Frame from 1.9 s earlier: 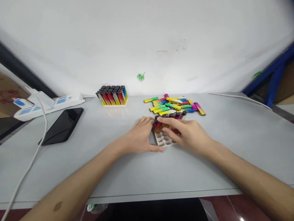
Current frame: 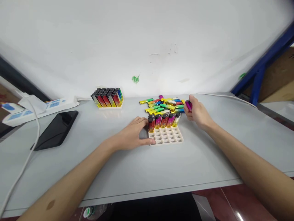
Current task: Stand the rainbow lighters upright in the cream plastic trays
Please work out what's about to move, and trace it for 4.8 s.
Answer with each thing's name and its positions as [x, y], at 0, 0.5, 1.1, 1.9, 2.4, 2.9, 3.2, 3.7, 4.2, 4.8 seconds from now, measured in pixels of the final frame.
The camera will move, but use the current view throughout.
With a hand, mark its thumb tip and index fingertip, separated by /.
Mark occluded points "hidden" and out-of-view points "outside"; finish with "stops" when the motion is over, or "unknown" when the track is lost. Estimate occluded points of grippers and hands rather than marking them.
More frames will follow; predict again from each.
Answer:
magenta and yellow lighter: [189, 106] [187, 108] [186, 110] [182, 109] [161, 124] [160, 124] [157, 124] stops
right hand: [188, 95]/[190, 110] [185, 99]/[189, 112] [184, 101]/[187, 113] [183, 108]/[187, 103] [161, 125]/[167, 120] [162, 125]/[169, 125] [163, 125]/[162, 125] [228, 87]/[191, 92] [229, 86]/[192, 94] [185, 106]/[190, 111]

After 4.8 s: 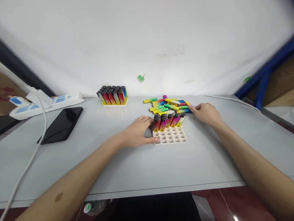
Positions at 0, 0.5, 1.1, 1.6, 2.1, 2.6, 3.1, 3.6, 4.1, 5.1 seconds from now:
magenta and yellow lighter: [190, 106] [196, 104] [199, 105] [197, 105] [195, 107] [194, 108] [194, 109] [197, 109] [172, 122] [170, 123]
right hand: [190, 107]/[194, 112] [201, 95]/[199, 99] [197, 94]/[192, 101] [198, 93]/[189, 106] [196, 94]/[193, 108] [191, 102]/[194, 110] [190, 101]/[194, 111] [202, 95]/[198, 104] [172, 122]/[176, 119] [190, 103]/[188, 106]

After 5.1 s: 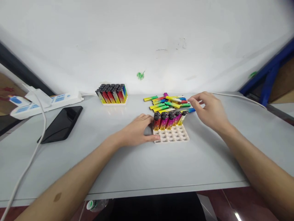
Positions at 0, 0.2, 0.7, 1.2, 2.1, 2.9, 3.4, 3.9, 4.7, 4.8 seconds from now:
blue and yellow lighter: [191, 110] [191, 110] [190, 111] [197, 104] [192, 105] [190, 107] [190, 108] [190, 109] [195, 112] [186, 117]
right hand: [191, 100]/[189, 104] [193, 112]/[190, 108] [191, 114]/[192, 112] [193, 93]/[191, 99] [193, 91]/[187, 102] [188, 96]/[188, 111] unknown

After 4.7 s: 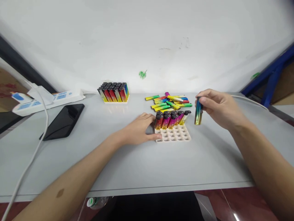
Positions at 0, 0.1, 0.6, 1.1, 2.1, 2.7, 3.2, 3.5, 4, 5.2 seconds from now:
blue and yellow lighter: [199, 112] [189, 116] [181, 120] stops
green and yellow lighter: [176, 106] [176, 106] [176, 106] [176, 106] [179, 106] [183, 104] [194, 101] [199, 97] [201, 99] [201, 105]
right hand: [198, 99]/[197, 101] [191, 105]/[193, 105] [180, 117]/[183, 112] [182, 119]/[185, 114] [177, 109]/[181, 111] [190, 102]/[190, 102] [193, 94]/[194, 98] [196, 99]/[195, 94] [198, 95]/[197, 97] [197, 94]/[201, 108]

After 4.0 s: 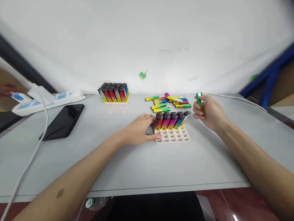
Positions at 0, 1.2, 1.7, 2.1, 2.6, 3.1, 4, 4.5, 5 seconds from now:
green and yellow lighter: [199, 100] [200, 106] [195, 108] [187, 119] stops
green and yellow lighter: [183, 106] [183, 106] [183, 106] [183, 106] [183, 106] [186, 108] [201, 104] [199, 106] [196, 107]
left hand: [165, 138]/[156, 129] [165, 138]/[158, 127] [162, 138]/[156, 128] [163, 138]/[156, 127] [163, 138]/[156, 127] [165, 138]/[156, 129] [164, 138]/[155, 129] [165, 138]/[156, 128] [163, 148]/[159, 124]
right hand: [197, 96]/[196, 99] [196, 95]/[200, 109] [195, 102]/[198, 108] [190, 117]/[191, 115] [190, 110]/[192, 115] [190, 111]/[191, 109] [195, 96]/[193, 100] [195, 98]/[198, 110] [193, 99]/[197, 111]

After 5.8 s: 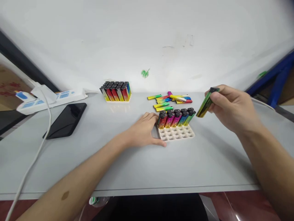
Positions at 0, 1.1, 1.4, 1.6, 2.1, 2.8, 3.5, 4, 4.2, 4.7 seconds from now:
green and yellow lighter: [206, 103] [163, 124] stops
silver and yellow lighter: [180, 98] [180, 98] [180, 98] [182, 98] [206, 95] [199, 99] [196, 103] [200, 102] [205, 92] [188, 118]
left hand: [170, 147]/[161, 125] [167, 144]/[162, 125] [164, 144]/[164, 124] [164, 145]/[165, 123] [164, 144]/[163, 124] [165, 145]/[163, 124] [166, 145]/[162, 126] [166, 144]/[160, 126] [165, 134]/[155, 127] [165, 132]/[157, 126]
right hand: [208, 93]/[206, 99] [199, 98]/[193, 97] [186, 102]/[188, 95] [183, 101]/[185, 100] [201, 84]/[200, 91] [199, 85]/[194, 101] [191, 92]/[192, 103] [193, 90]/[195, 95] [205, 84]/[212, 88] [183, 116]/[188, 117]

